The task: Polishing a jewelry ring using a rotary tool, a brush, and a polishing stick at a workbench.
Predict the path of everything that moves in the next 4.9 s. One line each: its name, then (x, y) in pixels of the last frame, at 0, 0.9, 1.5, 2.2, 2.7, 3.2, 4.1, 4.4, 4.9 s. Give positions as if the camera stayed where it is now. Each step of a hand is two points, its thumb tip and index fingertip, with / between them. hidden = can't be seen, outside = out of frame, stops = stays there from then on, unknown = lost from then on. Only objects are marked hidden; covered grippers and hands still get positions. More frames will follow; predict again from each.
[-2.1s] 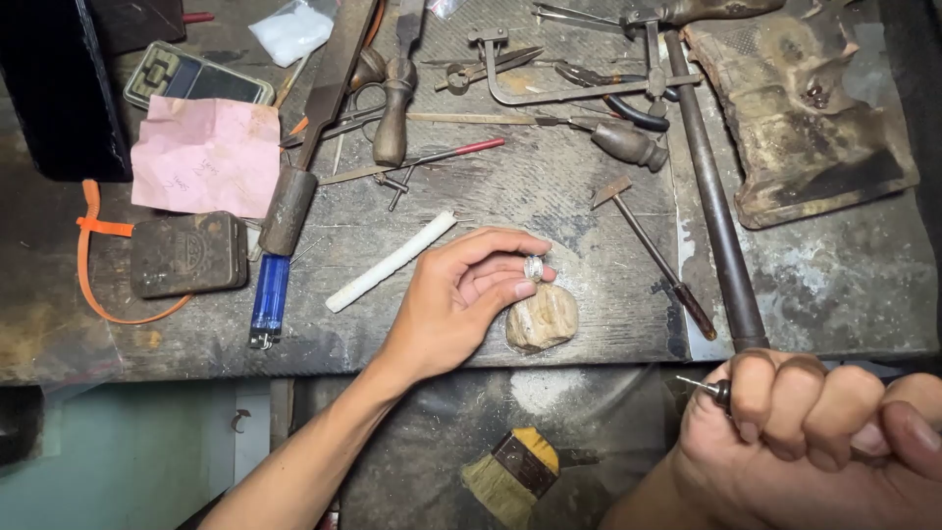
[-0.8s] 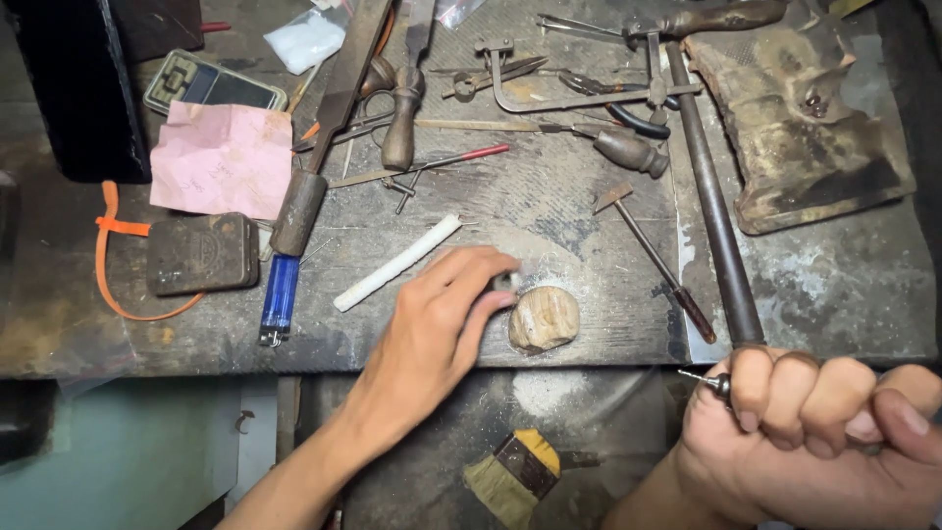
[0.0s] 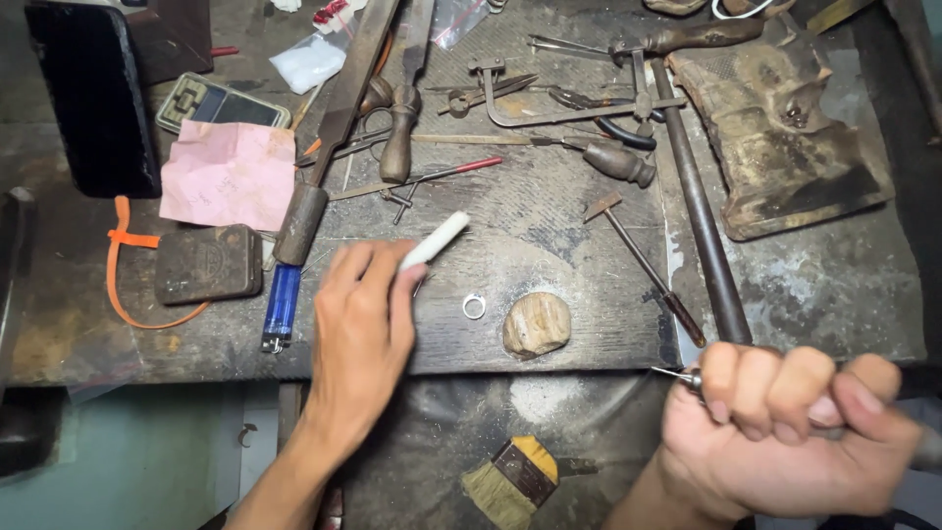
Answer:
silver ring with blue stone: (474, 306) (474, 306) hidden hidden (545, 290) stops
white polishing stick: (417, 255) (551, 357) (383, 248) stops
metal rotary tool handpiece: (832, 424) (745, 385) (763, 376) (737, 348) (706, 339) (691, 334) stops
left hand: (414, 264)/(416, 248) (542, 363)/(556, 338) (474, 314)/(492, 293) (539, 301)/(556, 291) (536, 297)/(529, 304) (534, 298)/(538, 294) (537, 291)/(521, 301) (536, 292)/(517, 302) (536, 290)/(512, 297)
right hand: (852, 398)/(821, 426) (718, 335)/(706, 380) (741, 328)/(727, 373) (711, 301)/(702, 343) (682, 288)/(668, 328) (664, 282)/(655, 319) stops

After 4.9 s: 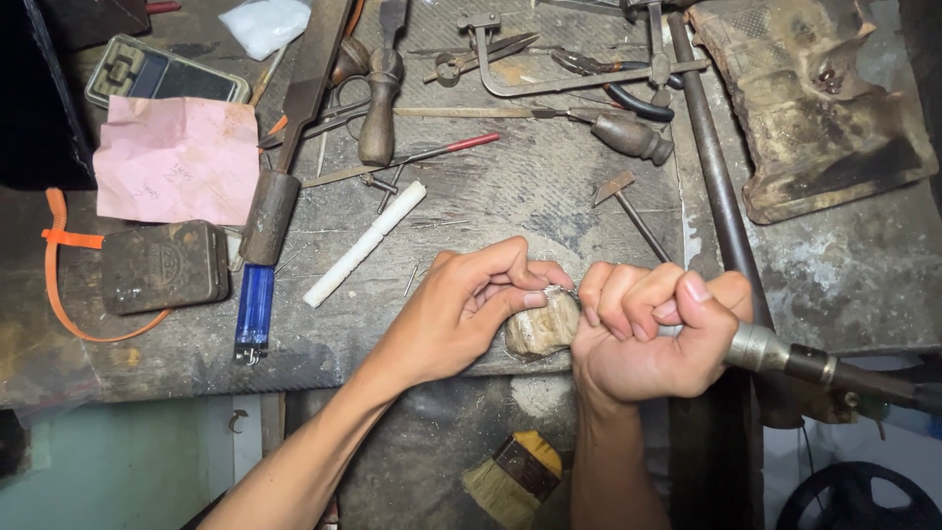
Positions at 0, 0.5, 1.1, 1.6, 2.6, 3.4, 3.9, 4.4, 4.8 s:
metal rotary tool handpiece: (721, 340) (720, 335) (719, 331) (717, 329) (713, 330) (755, 347) (742, 347) (726, 342) (723, 341)
left hand: (543, 291)/(515, 300) (531, 288)/(507, 299) (538, 288)/(505, 299) (537, 290)/(511, 298) (534, 288)/(511, 298) (543, 291)/(525, 301) (546, 297)/(537, 296) (548, 296)/(536, 296) (547, 293)/(518, 302)
right hand: (688, 284)/(677, 322) (681, 282)/(673, 319) (681, 277)/(674, 317) (676, 276)/(674, 313) (670, 277)/(669, 319) (750, 276)/(711, 323) (733, 288)/(693, 323) (697, 287)/(678, 324) (691, 286)/(677, 322)

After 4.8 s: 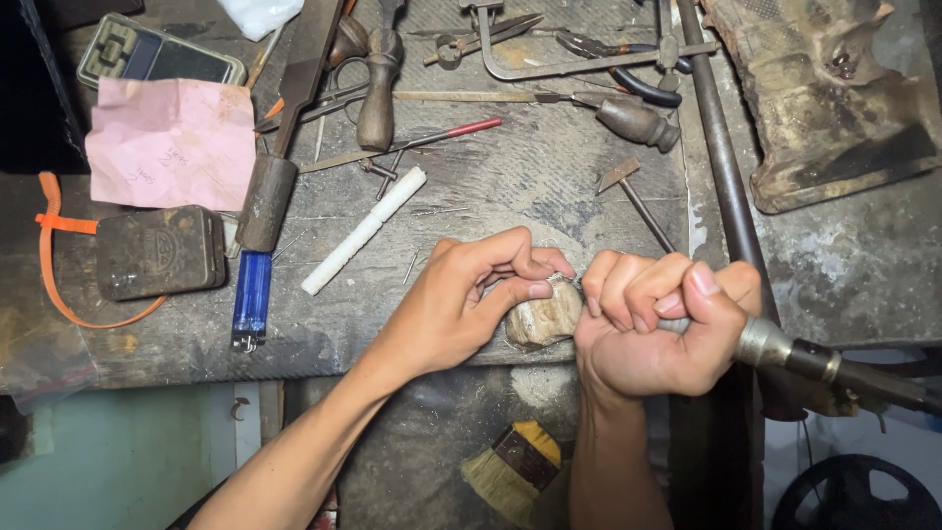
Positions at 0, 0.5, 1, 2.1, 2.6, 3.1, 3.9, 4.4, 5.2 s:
silver ring with blue stone: (556, 278) (555, 279) (557, 277) (555, 277) (553, 278) (549, 278) (467, 306) stops
white polishing stick: (364, 230) (364, 230) (364, 230) (364, 230) (364, 230) (364, 230) (364, 230) (364, 230) (386, 225)
metal rotary tool handpiece: (729, 333) (719, 316) (721, 301) (724, 298) (805, 368) (891, 458) (919, 470) (911, 460) (847, 417)
left hand: (549, 283)/(519, 292) (547, 280)/(516, 292) (543, 277)/(521, 291) (549, 277)/(514, 291) (545, 286)/(527, 292) (545, 288)/(542, 274) (474, 323)/(472, 295) (523, 458)/(528, 432) (389, 240)/(385, 220)
right hand: (697, 276)/(682, 313) (671, 258)/(680, 300) (671, 250)/(675, 292) (668, 248)/(675, 287) (767, 303)/(747, 348) (914, 424)/(872, 455) (921, 420)/(881, 454) (916, 414)/(872, 444) (830, 352)/(799, 402)

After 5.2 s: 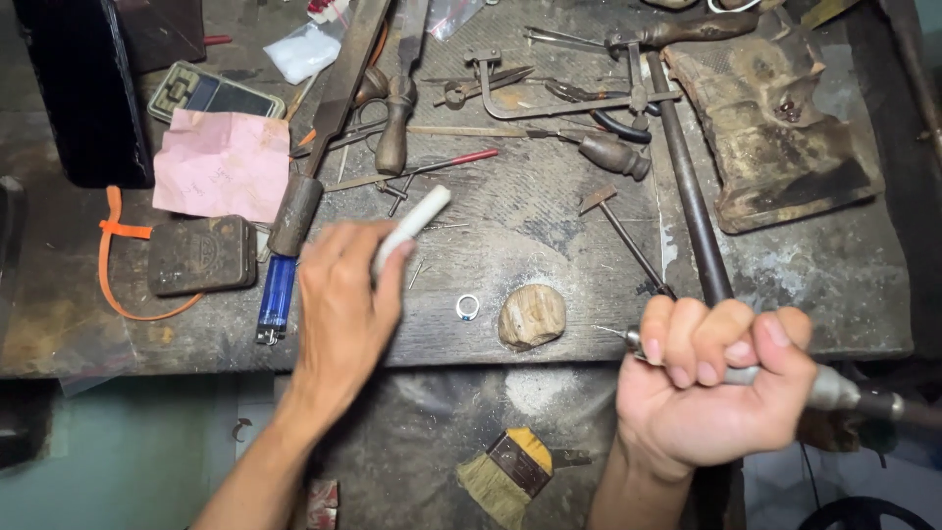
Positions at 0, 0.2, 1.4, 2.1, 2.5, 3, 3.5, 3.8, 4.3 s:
silver ring with blue stone: (467, 306) (472, 305) (506, 296) (541, 280) stops
white polishing stick: (400, 234) (482, 299) (381, 237) stops
metal rotary tool handpiece: (776, 380) (729, 367) (723, 348) (714, 339) (701, 331) (693, 326) (689, 325) (687, 312) (685, 307)
left hand: (403, 245)/(400, 228) (487, 315)/(478, 294) (506, 299)/(515, 277) (546, 295)/(535, 303) (539, 297)/(541, 291) (539, 288)/(529, 291) (535, 281)/(516, 289) (536, 281)/(508, 289) (533, 282)/(505, 287)
right hand: (761, 328)/(739, 371) (712, 311)/(690, 354) (699, 300)/(686, 340) (697, 292)/(679, 328) (681, 284)/(665, 317) (673, 278)/(658, 313) (665, 282)/(656, 312) (658, 271)/(650, 301) (653, 266)/(649, 298)

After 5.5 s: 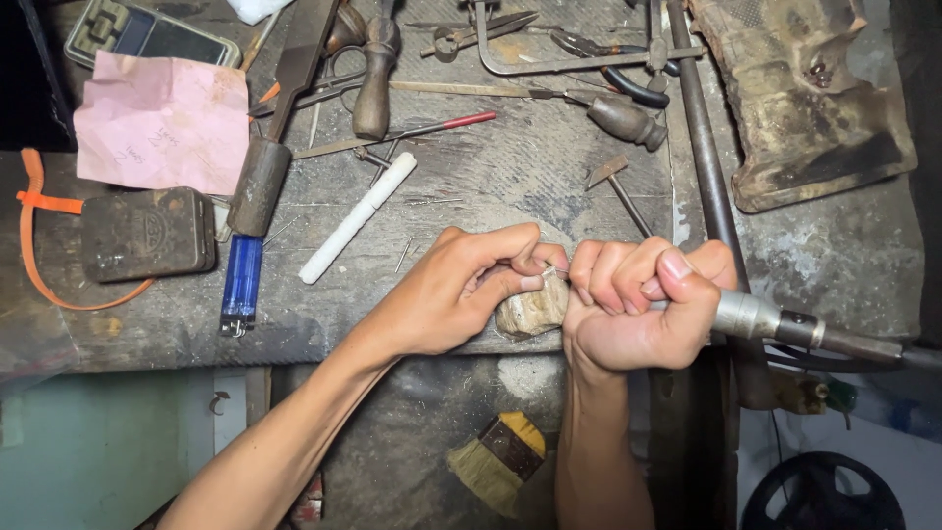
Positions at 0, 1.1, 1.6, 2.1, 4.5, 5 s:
silver ring with blue stone: (546, 272) (550, 270) (541, 269) (529, 267) (521, 274) (519, 277)
metal rotary tool handpiece: (706, 308) (712, 304) (839, 426) (809, 500) hidden (824, 490)
left hand: (536, 270)/(501, 278) (537, 271)/(499, 276) (531, 272)/(538, 264) (529, 283)/(514, 241) (540, 303)/(515, 280) (539, 301)/(524, 232)
right hand: (669, 260)/(666, 294) (670, 262)/(664, 295) (860, 413)/(829, 436) (881, 523)/outside unknown

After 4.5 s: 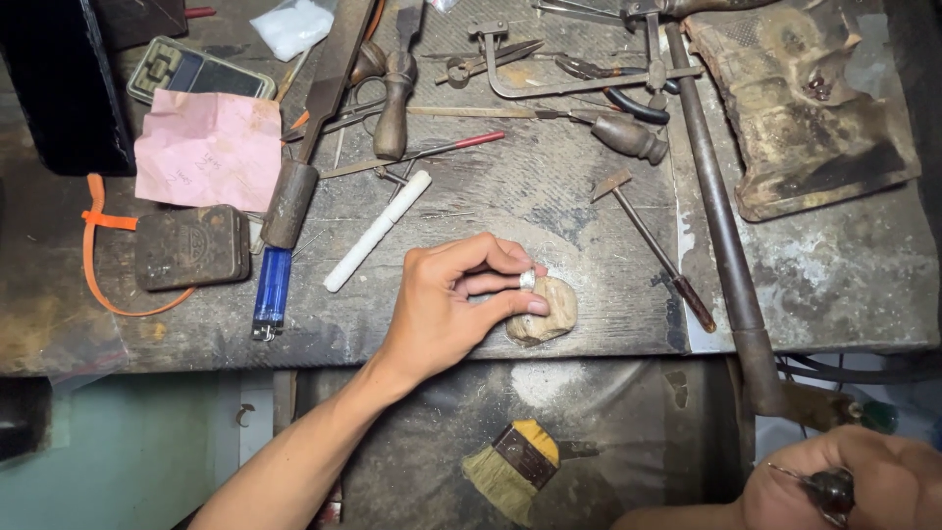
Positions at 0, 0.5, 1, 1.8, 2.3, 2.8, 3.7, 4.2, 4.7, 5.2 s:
silver ring with blue stone: (527, 280) (524, 282) (517, 274) hidden hidden hidden hidden (582, 403) hidden hidden
metal rotary tool handpiece: hidden (829, 487) (827, 483) (866, 518) (869, 503) (873, 506) (899, 523) (901, 517) (894, 509) (883, 501)
left hand: (545, 307)/(521, 286) (544, 305)/(528, 240) (539, 297)/(531, 261) (530, 378)/(530, 355) (513, 395)/(521, 369) (514, 400)/(486, 374) (605, 414)/(617, 399) (585, 407)/(590, 400) (505, 375)/(492, 330) (500, 435)/(502, 411)

